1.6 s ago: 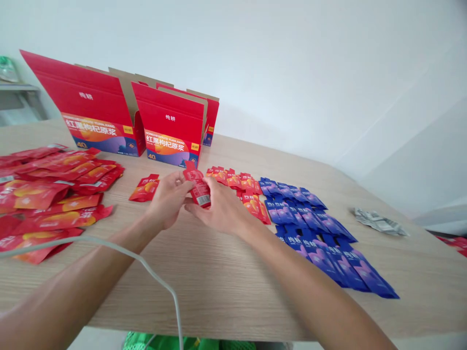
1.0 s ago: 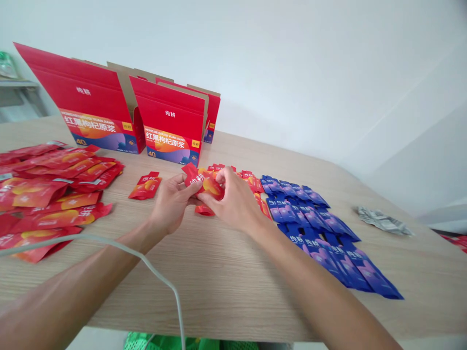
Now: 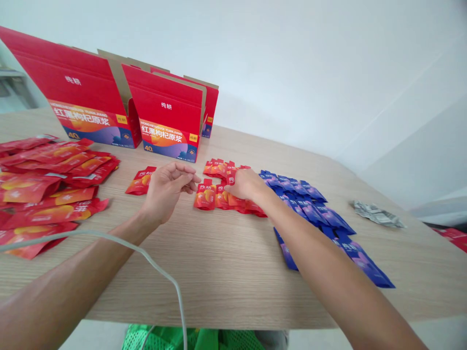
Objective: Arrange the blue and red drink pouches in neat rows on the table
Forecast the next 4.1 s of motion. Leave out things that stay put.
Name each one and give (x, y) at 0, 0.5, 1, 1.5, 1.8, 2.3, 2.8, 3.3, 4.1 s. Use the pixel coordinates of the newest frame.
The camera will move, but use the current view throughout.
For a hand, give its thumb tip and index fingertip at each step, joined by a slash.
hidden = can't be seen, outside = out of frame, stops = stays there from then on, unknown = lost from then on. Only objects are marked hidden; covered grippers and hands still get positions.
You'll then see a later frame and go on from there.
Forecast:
red drink pouch: (232, 182) (230, 193) (233, 197) (228, 196) stops
red drink pouch: (141, 181) (141, 181) (141, 181) (147, 178) (145, 177) (157, 172) (178, 163) (204, 165) (211, 194)
left hand: (197, 176)/(192, 174) (181, 164)/(177, 162) (144, 155)/(146, 152) (157, 186)/(144, 173) (153, 186)/(141, 168) unknown
right hand: (226, 187)/(234, 183) (222, 189)/(232, 185) (223, 184)/(238, 182) (224, 192)/(234, 188) (225, 195)/(234, 192) (200, 205)/(206, 204) (177, 161)/(192, 169) (200, 168)/(210, 166) (203, 188)/(211, 186)

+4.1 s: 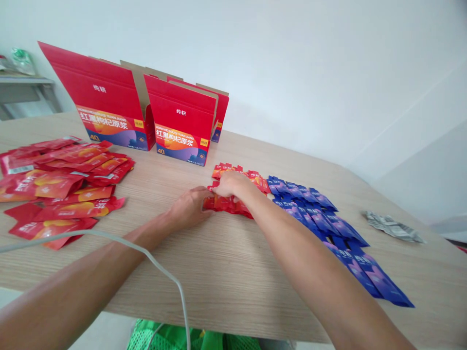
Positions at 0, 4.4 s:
right hand: (212, 191)/(220, 189) (249, 293)/(247, 294)

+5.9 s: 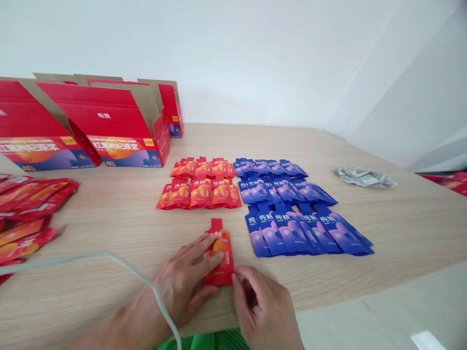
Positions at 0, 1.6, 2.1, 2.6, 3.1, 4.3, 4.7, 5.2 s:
red drink pouch: (218, 256) (237, 237) stops
red drink pouch: hidden hidden (21, 197) (109, 201) (195, 234) (212, 239) stops
left hand: (208, 282)/(225, 255) (120, 200)/(120, 187) (52, 189)/(11, 197) (120, 195)/(118, 206) (191, 255)/(200, 234) (211, 258)/(217, 244) (213, 258)/(218, 245) (205, 253)/(206, 232)

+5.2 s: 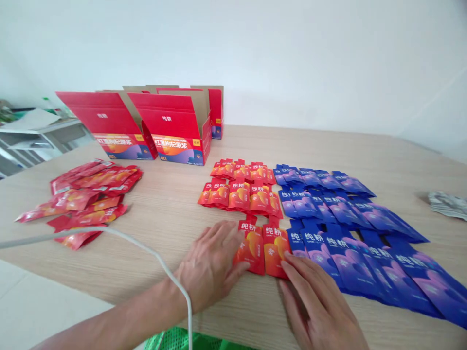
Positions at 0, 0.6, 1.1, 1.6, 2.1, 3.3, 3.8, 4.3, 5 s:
red drink pouch: hidden (116, 176) (146, 180) (219, 239) (225, 240) (221, 243) stops
red drink pouch: hidden hidden hidden hidden hidden hidden (126, 178) (173, 221) (197, 240)
left hand: (242, 257)/(245, 236) (124, 175)/(112, 172) (147, 187)/(137, 178) (221, 247)/(214, 228) (227, 261)/(240, 238) (218, 243)/(221, 217) (139, 177)/(124, 183) (174, 221)/(178, 206) (198, 264)/(212, 241)

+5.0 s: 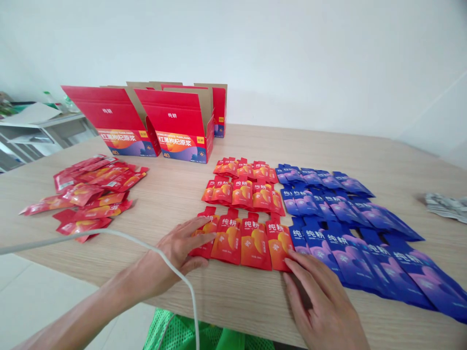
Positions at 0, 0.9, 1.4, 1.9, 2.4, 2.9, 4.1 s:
red drink pouch: hidden (114, 172) (127, 167) (255, 243) (258, 292) (275, 274) (270, 239)
left hand: (204, 258)/(217, 237) (125, 175)/(111, 176) (124, 170)/(117, 165) (256, 241)/(239, 222) (281, 262)/(268, 223) (299, 298)/(290, 265) (246, 272)/(268, 266)

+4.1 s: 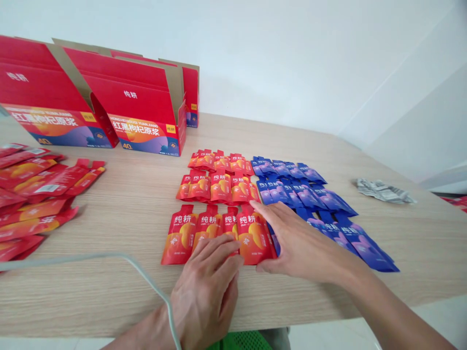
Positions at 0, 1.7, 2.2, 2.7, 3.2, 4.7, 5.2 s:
red drink pouch: (253, 236) (238, 240) stops
red drink pouch: hidden (49, 176) (192, 228) (219, 247) (222, 238) (221, 236) (219, 233)
left hand: (230, 273)/(250, 262) (73, 176)/(62, 178) (184, 221)/(180, 203) unknown
right hand: (262, 260)/(248, 204) (256, 242)/(256, 202) (215, 277)/(220, 212) (226, 274)/(223, 219) (229, 261)/(227, 212) (212, 278)/(213, 225) (222, 264)/(222, 219)

